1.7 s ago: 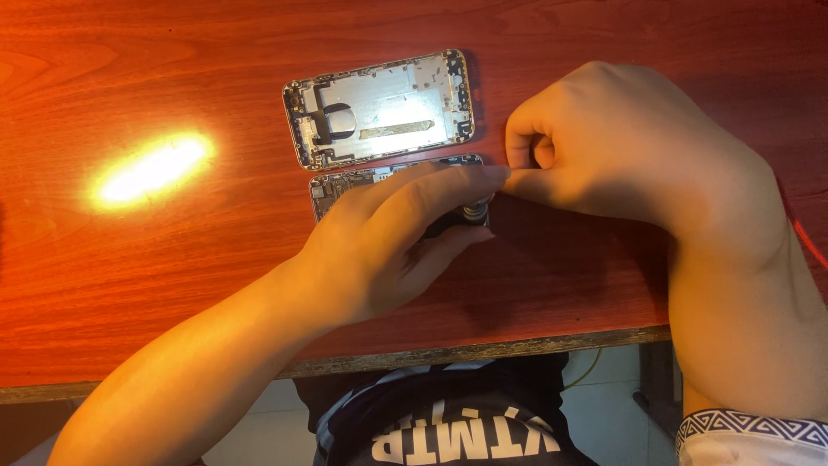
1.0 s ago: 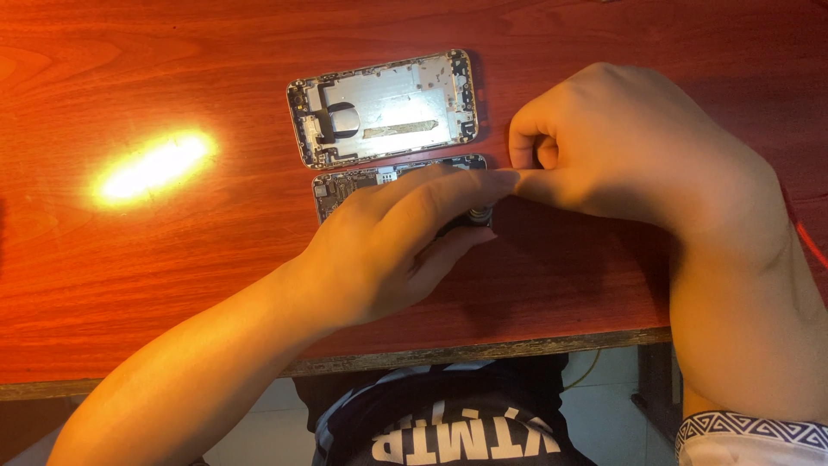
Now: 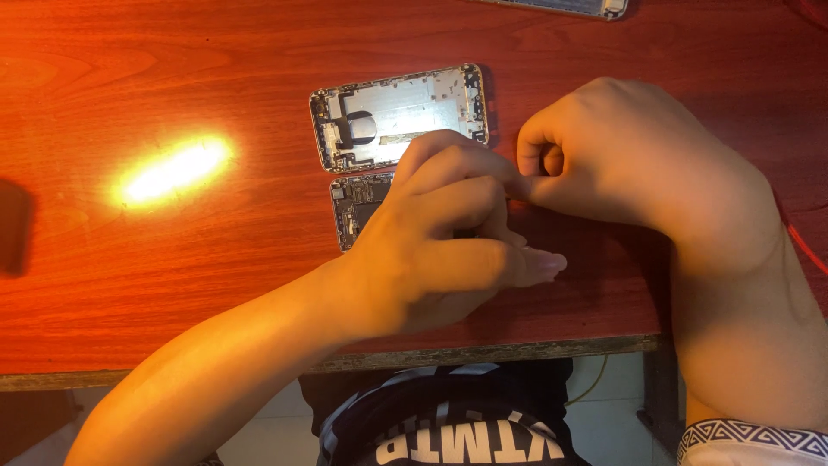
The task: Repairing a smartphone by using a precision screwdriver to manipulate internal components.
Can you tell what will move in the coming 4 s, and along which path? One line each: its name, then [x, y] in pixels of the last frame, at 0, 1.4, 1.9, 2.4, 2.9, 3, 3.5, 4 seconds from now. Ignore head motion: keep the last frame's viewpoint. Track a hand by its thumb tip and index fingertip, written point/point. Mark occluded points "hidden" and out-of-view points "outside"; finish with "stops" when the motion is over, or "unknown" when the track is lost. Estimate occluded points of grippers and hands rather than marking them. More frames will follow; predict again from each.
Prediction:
silver precision screwdriver: hidden [455, 150] [418, 122] [398, 111] [446, 154] [457, 164] [420, 135] [431, 138]
left hand: [550, 239]/[543, 274] [464, 172]/[454, 111] [442, 148]/[384, 63] [425, 133]/[350, 53] [463, 182]/[432, 101] [473, 187]/[449, 113] [454, 158]/[403, 77] [460, 164]/[426, 85]
right hand: [531, 183]/[562, 198] [489, 188]/[548, 192] [472, 191]/[488, 183] [475, 178]/[488, 184] [500, 165]/[513, 174] [498, 159]/[509, 171] [502, 185]/[531, 191] [503, 184]/[529, 192]

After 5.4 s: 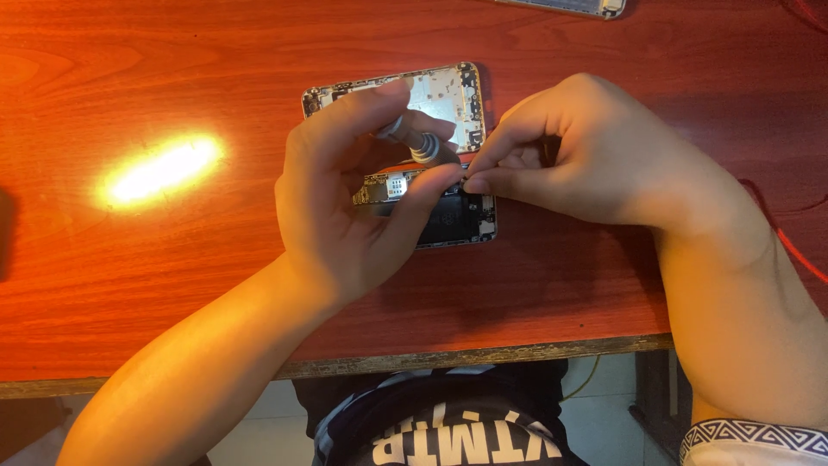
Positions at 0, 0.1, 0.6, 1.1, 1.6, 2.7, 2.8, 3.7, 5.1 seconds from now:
silver precision screwdriver: [424, 146] [426, 148] [422, 139] [399, 130] [390, 131] [430, 154] [436, 158] hidden [481, 191]
left hand: [446, 173]/[386, 100] [448, 175]/[392, 98] [452, 166]/[393, 78] [434, 155]/[353, 69] [425, 154]/[335, 69] [448, 180]/[409, 106] [449, 183]/[424, 112] [452, 171]/[424, 97] [488, 198]/[501, 160]
right hand: [469, 189]/[479, 190] [468, 189]/[482, 192] [465, 193]/[485, 201] [472, 145]/[485, 167] [463, 192]/[477, 186] [453, 195]/[472, 194] [450, 198]/[480, 198] [496, 131]/[516, 155] [501, 183]/[539, 189]

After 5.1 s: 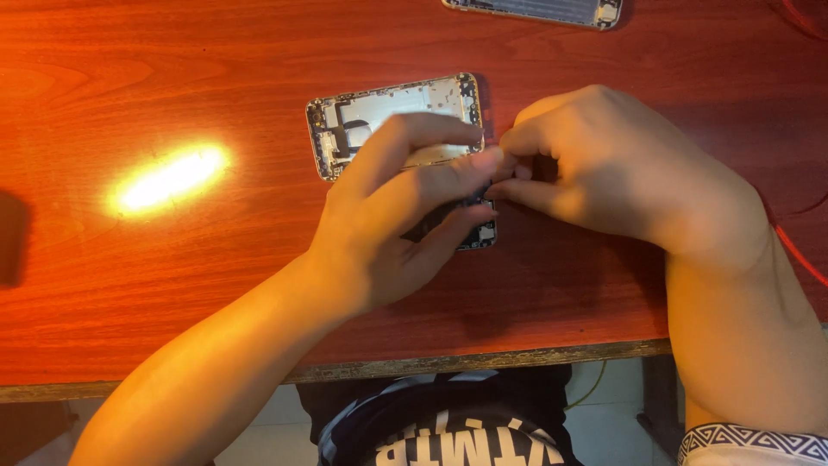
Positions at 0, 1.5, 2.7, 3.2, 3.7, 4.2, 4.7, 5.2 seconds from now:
silver precision screwdriver: [476, 194] hidden [437, 179] [436, 175] [383, 114] [430, 143] [478, 183] [488, 192]
left hand: [484, 200]/[495, 163] [461, 180]/[495, 219] [454, 203]/[418, 150] [450, 204]/[426, 148] [409, 131]/[339, 42] [455, 166]/[427, 90] [484, 201]/[489, 143] [494, 204]/[505, 152]
right hand: [499, 187]/[536, 193] [506, 189]/[516, 195] [459, 206]/[482, 202] [467, 210]/[456, 183] [491, 171]/[502, 172] [492, 188]/[519, 183] [499, 172]/[551, 177] [507, 177]/[552, 183]

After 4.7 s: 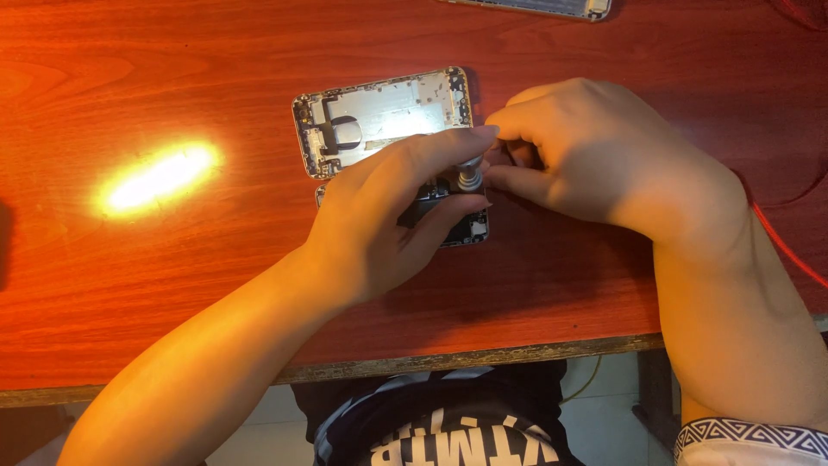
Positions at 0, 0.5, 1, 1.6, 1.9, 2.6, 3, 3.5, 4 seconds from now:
silver precision screwdriver: [468, 179] [478, 187] [478, 188] [449, 167] [445, 161] [474, 183] [479, 186] hidden hidden
left hand: [476, 197]/[479, 138] [485, 200]/[494, 147] [486, 201]/[497, 148] [461, 192]/[442, 131] [458, 182]/[426, 112] [484, 200]/[487, 145] [488, 199]/[495, 147] [524, 222]/[532, 245] [499, 198]/[539, 231]
right hand: [491, 168]/[543, 172] [499, 172]/[544, 178] [495, 174]/[542, 175] [468, 201]/[496, 203] [468, 201]/[502, 199] [494, 176]/[550, 174] [494, 179]/[541, 174] [515, 175]/[521, 182] [506, 172]/[548, 179]

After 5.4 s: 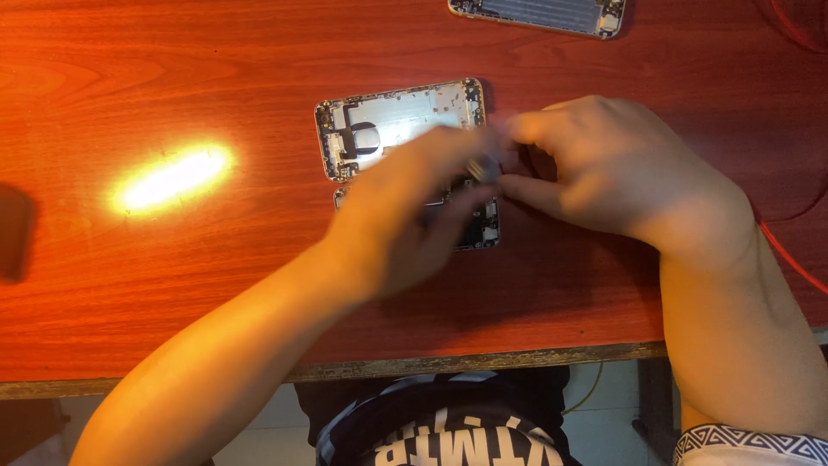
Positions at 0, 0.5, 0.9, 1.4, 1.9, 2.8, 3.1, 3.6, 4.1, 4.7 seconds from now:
silver precision screwdriver: [483, 170] [444, 131] [450, 137] [448, 135] [453, 147] [475, 187] [487, 199] [486, 195] [490, 205] hidden
left hand: [480, 186]/[501, 143] [458, 162]/[442, 77] [461, 168]/[453, 86] [462, 164]/[446, 81] [466, 172]/[443, 95] [484, 204]/[487, 148] [492, 220]/[503, 160] [492, 218]/[504, 156] [535, 226]/[540, 227] [491, 208]/[525, 247]
right hand: [498, 190]/[526, 175] [494, 185]/[528, 174] [495, 186]/[528, 180] [496, 184]/[508, 179] [471, 193]/[499, 193] [494, 174]/[567, 178] [508, 179]/[547, 182] [506, 176]/[559, 181] [524, 189]/[545, 182] [522, 184]/[535, 175]

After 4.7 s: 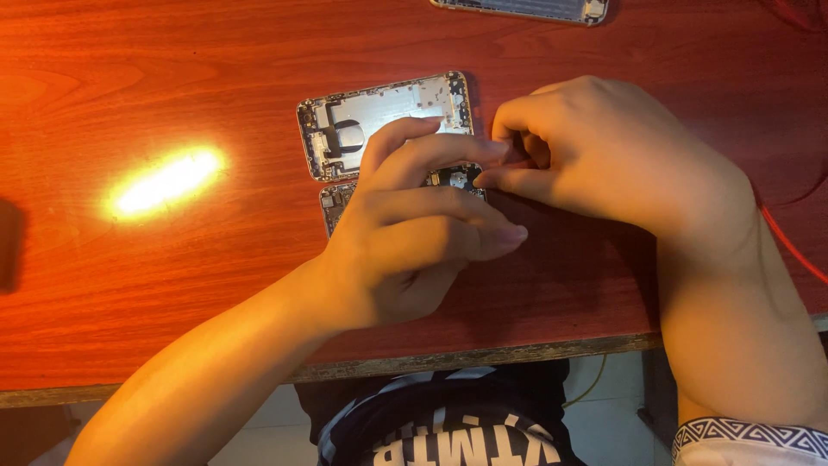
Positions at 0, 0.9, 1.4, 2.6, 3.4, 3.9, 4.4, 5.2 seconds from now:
silver precision screwdriver: hidden hidden [416, 129] [429, 134] [430, 143] [391, 130] [401, 132] [407, 126]
left hand: [473, 203]/[507, 242] [494, 220]/[514, 255] [423, 150]/[400, 71] [435, 157]/[418, 77] [438, 164]/[421, 100] [413, 161]/[358, 72] [424, 159]/[388, 72] [423, 157]/[400, 71]
right hand: [510, 178]/[523, 168] [502, 181]/[519, 173] [482, 184]/[533, 176] [473, 180]/[495, 186] [452, 175]/[478, 169] [464, 174]/[451, 143] [481, 177]/[525, 183] [478, 185]/[531, 184]

